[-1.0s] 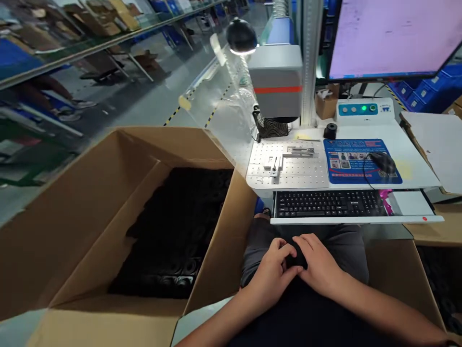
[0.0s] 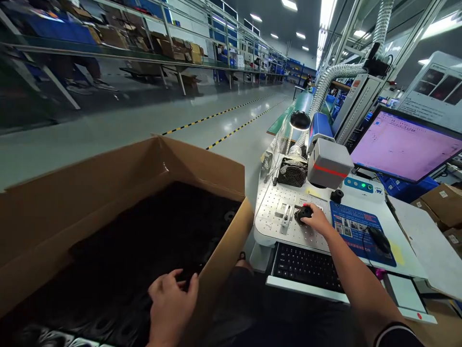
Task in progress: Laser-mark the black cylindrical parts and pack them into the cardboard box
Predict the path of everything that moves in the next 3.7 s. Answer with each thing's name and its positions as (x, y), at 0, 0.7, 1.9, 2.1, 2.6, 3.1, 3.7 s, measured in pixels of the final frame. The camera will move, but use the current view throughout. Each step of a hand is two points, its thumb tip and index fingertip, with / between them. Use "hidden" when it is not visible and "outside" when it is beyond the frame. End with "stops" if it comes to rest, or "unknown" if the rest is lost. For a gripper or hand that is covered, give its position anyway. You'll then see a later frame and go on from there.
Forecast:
black cylindrical part: (188, 277) (192, 273) (189, 276) (191, 275) (191, 276) (194, 280) (195, 270)
left hand: (198, 273)/(185, 270) (199, 271)/(189, 272) (200, 272)/(190, 273) (199, 273)/(190, 272) (199, 273)/(189, 272) (207, 274)/(194, 279) (207, 272)/(195, 277)
right hand: (304, 220)/(304, 207) (302, 218)/(307, 206) (302, 218)/(310, 211) (302, 219)/(308, 211) (308, 224)/(314, 217) (321, 297)/(314, 278) (319, 281)/(315, 263)

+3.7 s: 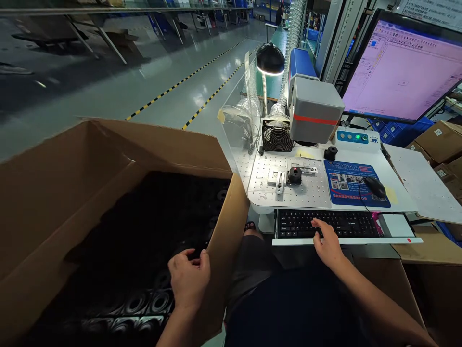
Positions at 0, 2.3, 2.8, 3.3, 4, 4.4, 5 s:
black cylindrical part: (295, 176) (447, 328) (458, 324) hidden hidden hidden hidden
black cylindrical part: (192, 251) hidden hidden (313, 243) (295, 256) (316, 194) (296, 177)
right hand: (317, 234)/(311, 220) (442, 340)/(440, 331) unknown

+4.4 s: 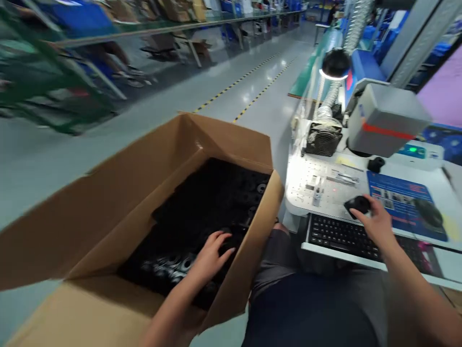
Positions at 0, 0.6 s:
black cylindrical part: (358, 205) (335, 183)
right hand: (352, 210)/(361, 198) (334, 188)/(336, 173)

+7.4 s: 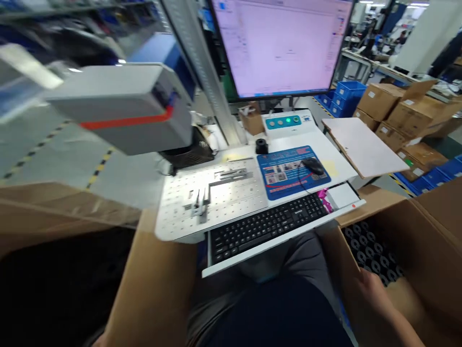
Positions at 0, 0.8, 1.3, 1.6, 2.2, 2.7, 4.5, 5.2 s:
black cylindrical part: hidden hidden (169, 321) (179, 296) (213, 197) (213, 191) (213, 187) (213, 187)
black cylindrical part: hidden hidden (146, 330) (145, 324) outside outside hidden hidden
right hand: (355, 279)/(351, 281) (323, 256)/(329, 242) (200, 319)/(173, 295) (193, 297)/(188, 274) (217, 202)/(216, 186) (217, 197)/(220, 180) (360, 287)/(359, 285) (357, 297)/(356, 293)

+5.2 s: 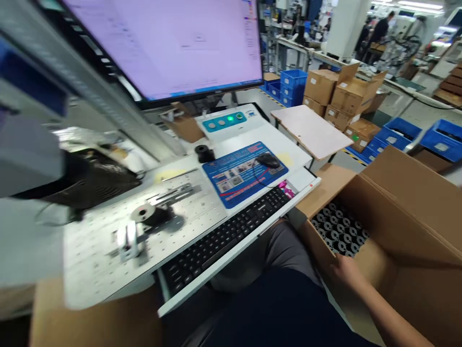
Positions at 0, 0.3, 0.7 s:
right hand: (335, 265)/(334, 262) (297, 251)/(297, 240) (203, 254)/(204, 251)

